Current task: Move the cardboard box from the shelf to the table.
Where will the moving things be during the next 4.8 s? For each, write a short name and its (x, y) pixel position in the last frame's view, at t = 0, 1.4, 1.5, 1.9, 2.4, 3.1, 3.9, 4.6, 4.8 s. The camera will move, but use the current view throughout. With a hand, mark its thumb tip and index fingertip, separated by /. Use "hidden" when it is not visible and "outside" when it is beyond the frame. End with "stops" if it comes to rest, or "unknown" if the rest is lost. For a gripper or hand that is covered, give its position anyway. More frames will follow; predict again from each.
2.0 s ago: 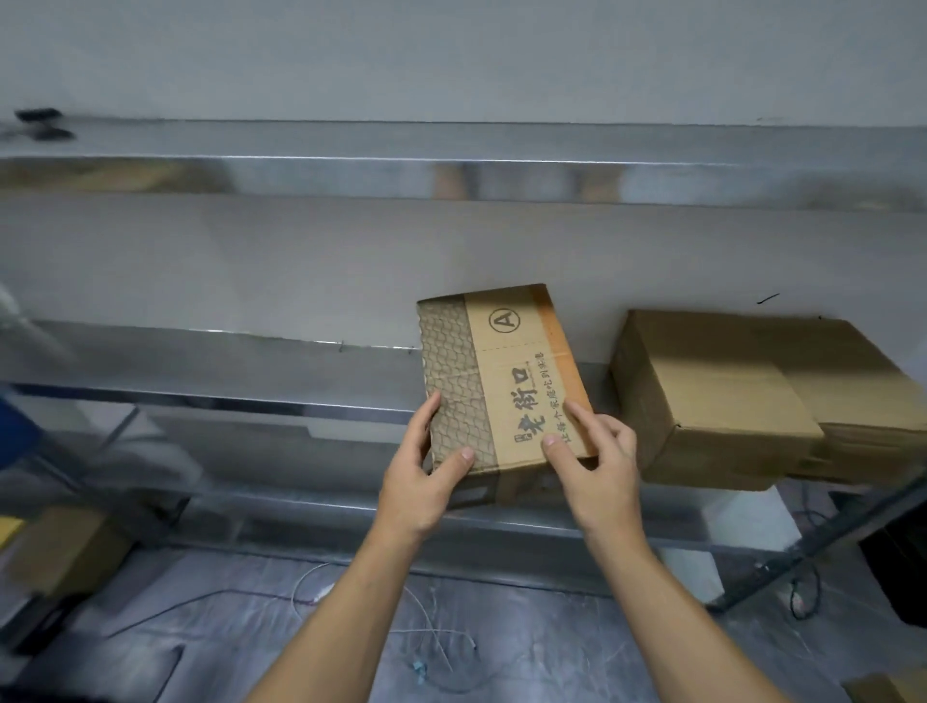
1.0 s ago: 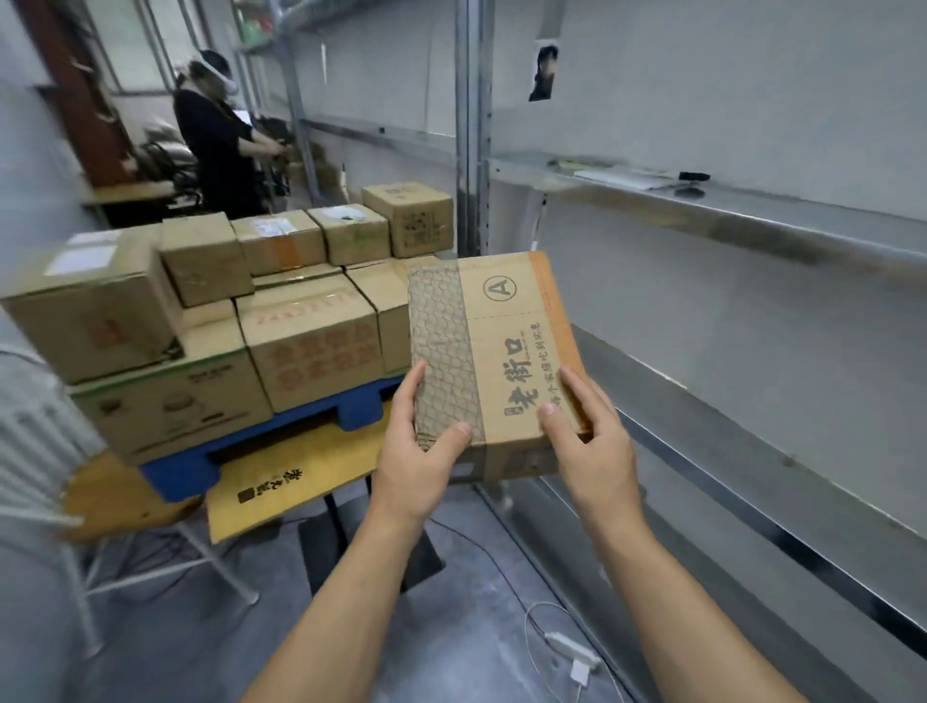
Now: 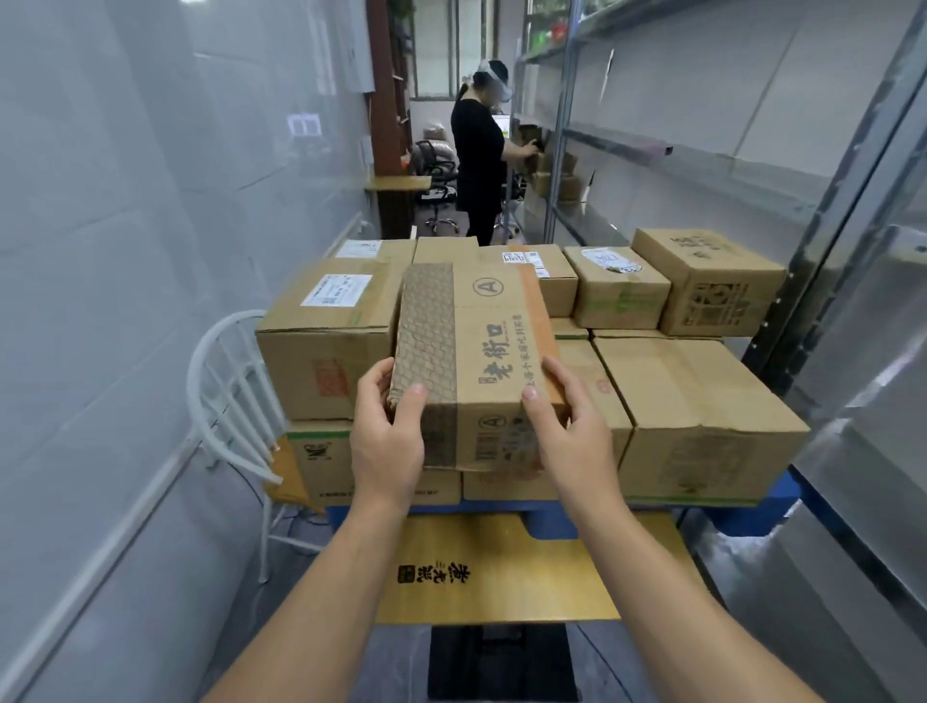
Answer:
printed cardboard box with orange stripe: (474, 362) (458, 352) stops
left hand: (417, 380)/(401, 356) (401, 360)/(380, 337) (399, 364)/(379, 339) (422, 375)/(404, 332) (626, 571)/(608, 492) unknown
right hand: (530, 385)/(544, 348) (508, 350)/(520, 325) (508, 350)/(522, 325) (548, 370)/(557, 338) (741, 601)/(769, 553) unknown

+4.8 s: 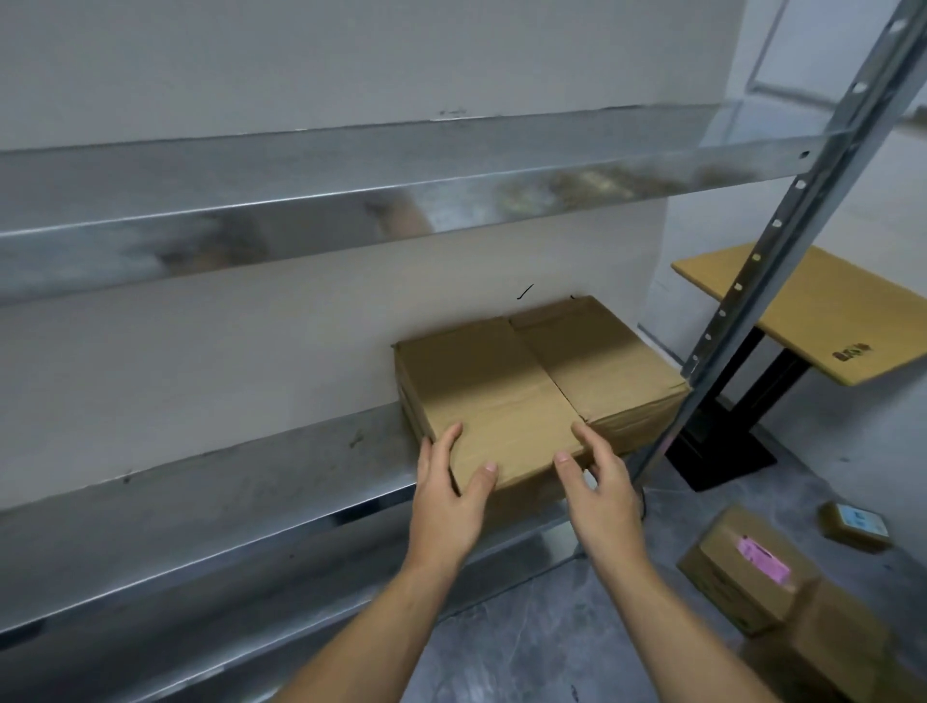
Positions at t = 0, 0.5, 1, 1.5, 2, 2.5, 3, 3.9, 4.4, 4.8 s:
plain cardboard box: (490, 413) (446, 445) (192, 603) outside hidden hidden hidden hidden hidden hidden
left hand: (492, 462)/(470, 419) (459, 516)/(438, 476) outside unknown
right hand: (561, 452)/(571, 420) (532, 490)/(542, 439) (284, 699)/(259, 609) unknown

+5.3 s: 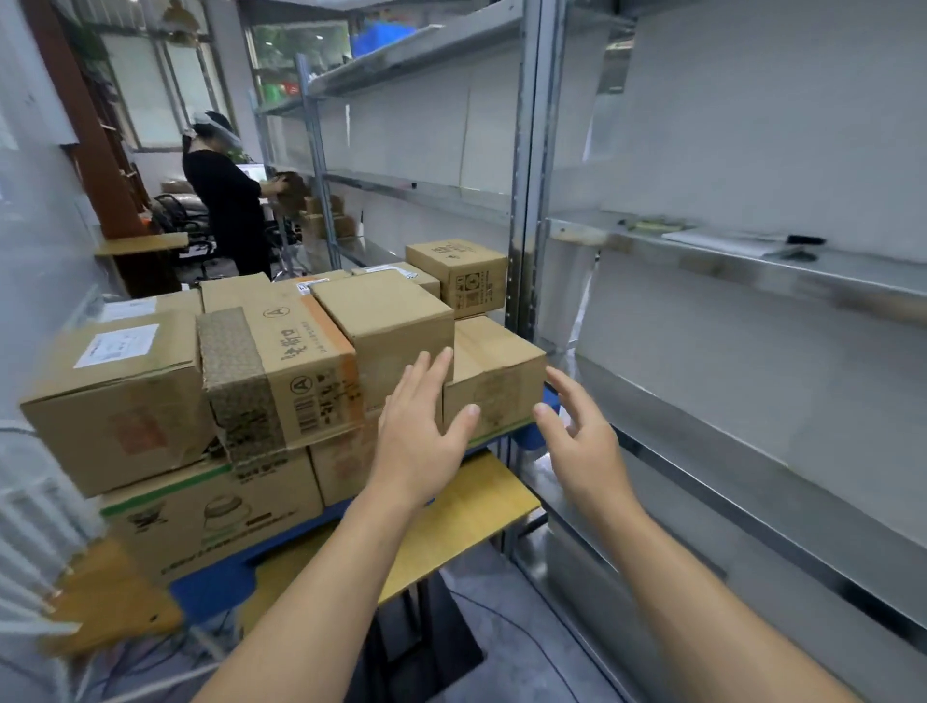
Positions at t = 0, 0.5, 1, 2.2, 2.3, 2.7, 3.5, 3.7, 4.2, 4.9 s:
worn, creased cardboard box: hidden hidden hidden hidden hidden hidden hidden hidden outside (718, 591)
left hand: (472, 398)/(445, 341) (775, 490)/(737, 402) unknown
right hand: (538, 402)/(544, 365) (893, 526)/(900, 471) unknown

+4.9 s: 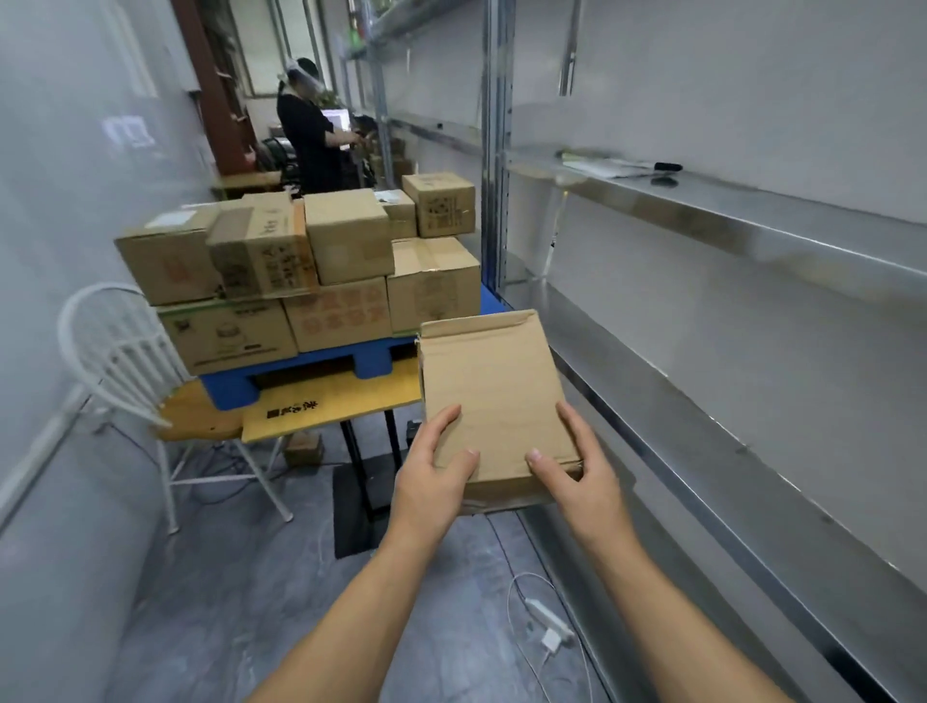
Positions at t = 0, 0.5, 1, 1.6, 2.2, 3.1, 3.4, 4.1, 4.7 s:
worn, creased cardboard box: (495, 407) (472, 283) (460, 229) (427, 223) (423, 222) (399, 193) stops
left hand: (475, 446)/(462, 402) (451, 298)/(448, 266) (443, 237)/(432, 215) (379, 194)/(376, 190) (384, 201)/(377, 202) (248, 169)/(236, 159) (212, 192)/(205, 186) (220, 209)/(222, 207) (312, 185)/(312, 176)
right hand: (529, 453)/(557, 401) (492, 313)/(513, 276) (480, 242)/(496, 216) (445, 211)/(456, 196) (438, 206)/(448, 193) (292, 169)/(294, 162) (263, 187)/(266, 183) (268, 191)/(275, 194) (359, 181)/(362, 179)

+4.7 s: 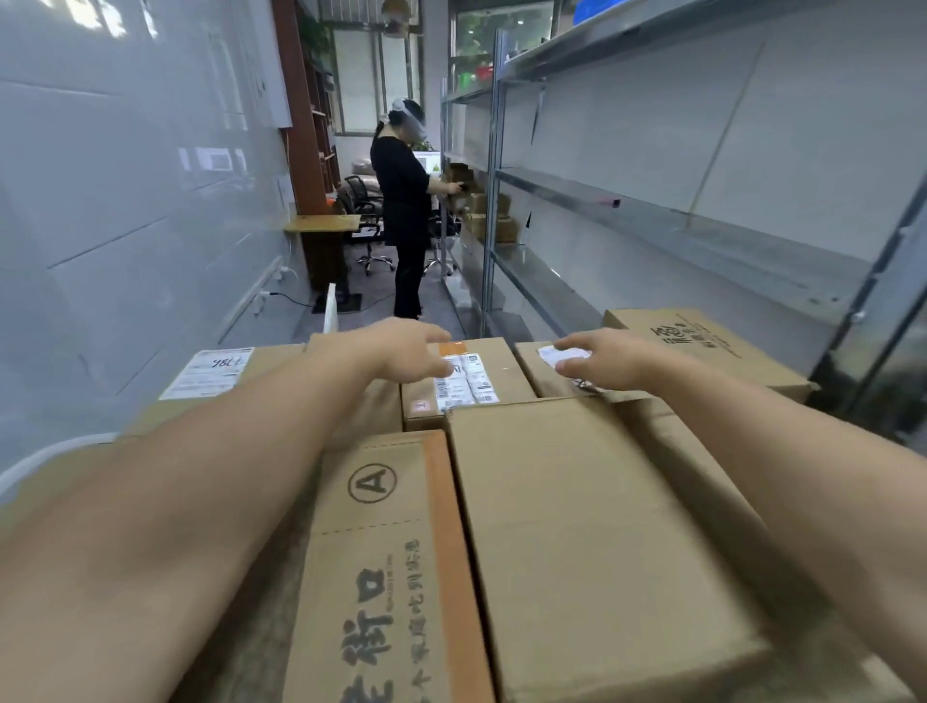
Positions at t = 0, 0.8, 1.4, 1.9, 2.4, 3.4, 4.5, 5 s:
left hand: (453, 366)/(449, 331) (479, 403)/(469, 378) (510, 355)/(501, 330) (599, 361)/(577, 338) (591, 363)/(562, 338) (268, 540)/(260, 462) (449, 628)/(424, 506) (654, 641)/(583, 556)
right hand: (557, 362)/(554, 345) (557, 399)/(547, 369) (584, 346)/(586, 319) (658, 372)/(655, 359) (670, 381)/(653, 367) (377, 543)/(389, 465) (544, 587)/(546, 507) (818, 624)/(781, 550)

